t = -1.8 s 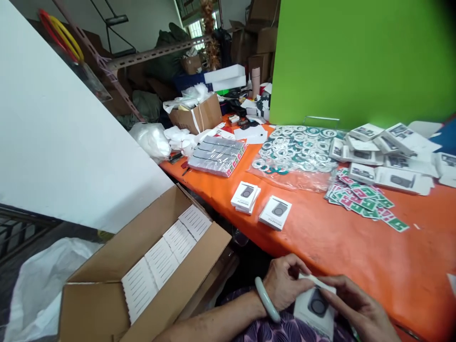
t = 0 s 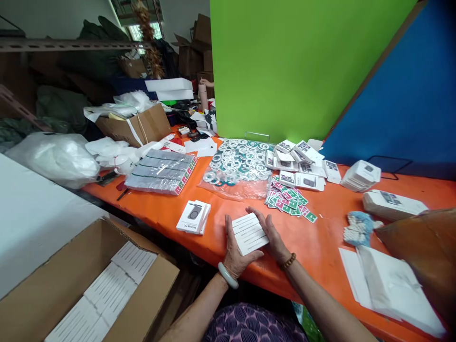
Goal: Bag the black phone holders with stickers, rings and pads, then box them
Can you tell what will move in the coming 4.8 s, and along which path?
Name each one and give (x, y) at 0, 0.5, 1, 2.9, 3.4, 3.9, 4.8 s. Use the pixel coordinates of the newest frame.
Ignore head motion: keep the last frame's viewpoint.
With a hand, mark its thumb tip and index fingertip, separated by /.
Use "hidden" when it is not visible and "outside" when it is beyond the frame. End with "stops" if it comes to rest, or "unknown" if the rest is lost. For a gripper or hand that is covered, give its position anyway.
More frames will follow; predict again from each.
stack of white product boxes: (249, 234) (248, 236) (198, 265) (134, 279) (136, 272) stops
stack of white product boxes: (194, 217) (194, 217) (194, 217) (194, 217) (194, 217) (205, 221) (219, 226)
right hand: (269, 214)/(249, 209) (256, 252)/(243, 217) (193, 285)/(159, 262) (116, 285)/(102, 280) (196, 191)/(196, 200) (212, 198)/(204, 209) (235, 208)/(220, 207)

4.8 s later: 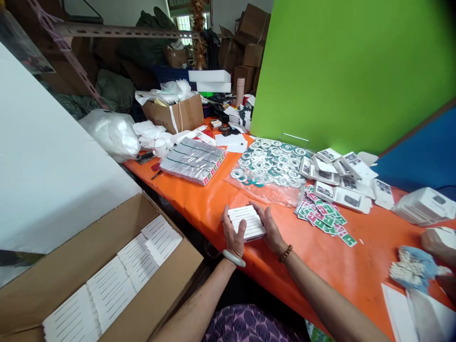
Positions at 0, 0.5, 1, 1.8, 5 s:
stack of white product boxes: (247, 222) (246, 223) (221, 242) (134, 234) hidden
left hand: (241, 219)/(227, 206) (255, 243)/(234, 207) (227, 273)/(206, 219) (146, 246)/(119, 224) (222, 238)/(221, 227)
right hand: (268, 208)/(248, 203) (254, 241)/(245, 206) unknown

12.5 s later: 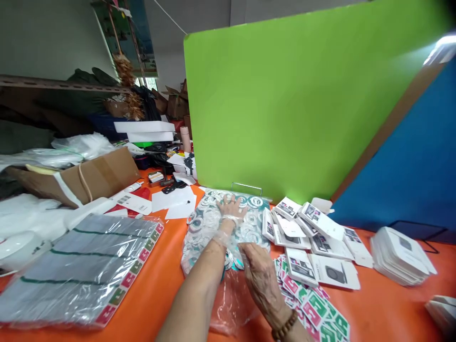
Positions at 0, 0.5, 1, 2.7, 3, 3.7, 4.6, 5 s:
clear bag of white and teal rings: (227, 242) (224, 248) (223, 247) (231, 254) (231, 254) (230, 249) (229, 250) (226, 245)
right hand: (245, 252)/(237, 253) (248, 263)/(238, 260) (245, 256)/(238, 255) outside outside outside (198, 309)/(199, 297) (213, 293)/(212, 290)

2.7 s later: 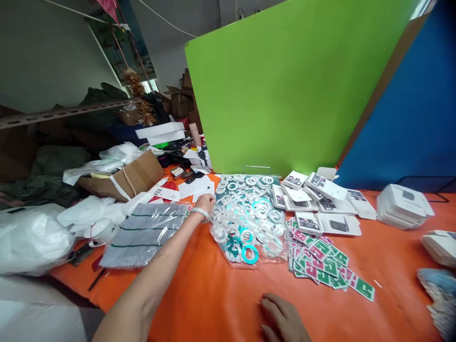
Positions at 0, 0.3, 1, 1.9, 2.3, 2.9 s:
left hand: (218, 203)/(215, 204) (216, 207)/(212, 203) (232, 238)/(236, 237) (223, 239)/(213, 230) (203, 237)/(203, 234) (201, 237)/(203, 237)
right hand: (267, 325)/(259, 303) (267, 322)/(259, 304) (271, 326)/(262, 315) (229, 252)/(229, 247) (238, 243)/(238, 242) (254, 248)/(253, 238)

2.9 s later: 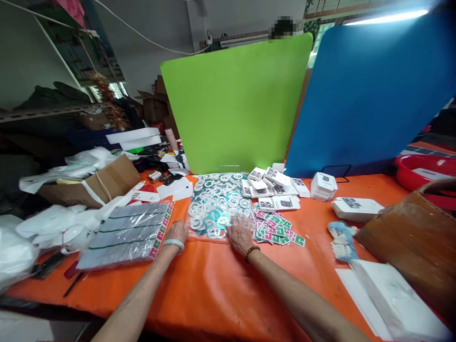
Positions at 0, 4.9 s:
bundle of flat unfolded boxes: (357, 208) (281, 263)
left hand: (183, 227)/(184, 228) (281, 240)/(277, 232)
right hand: (228, 229)/(227, 222) (305, 254)/(303, 243)

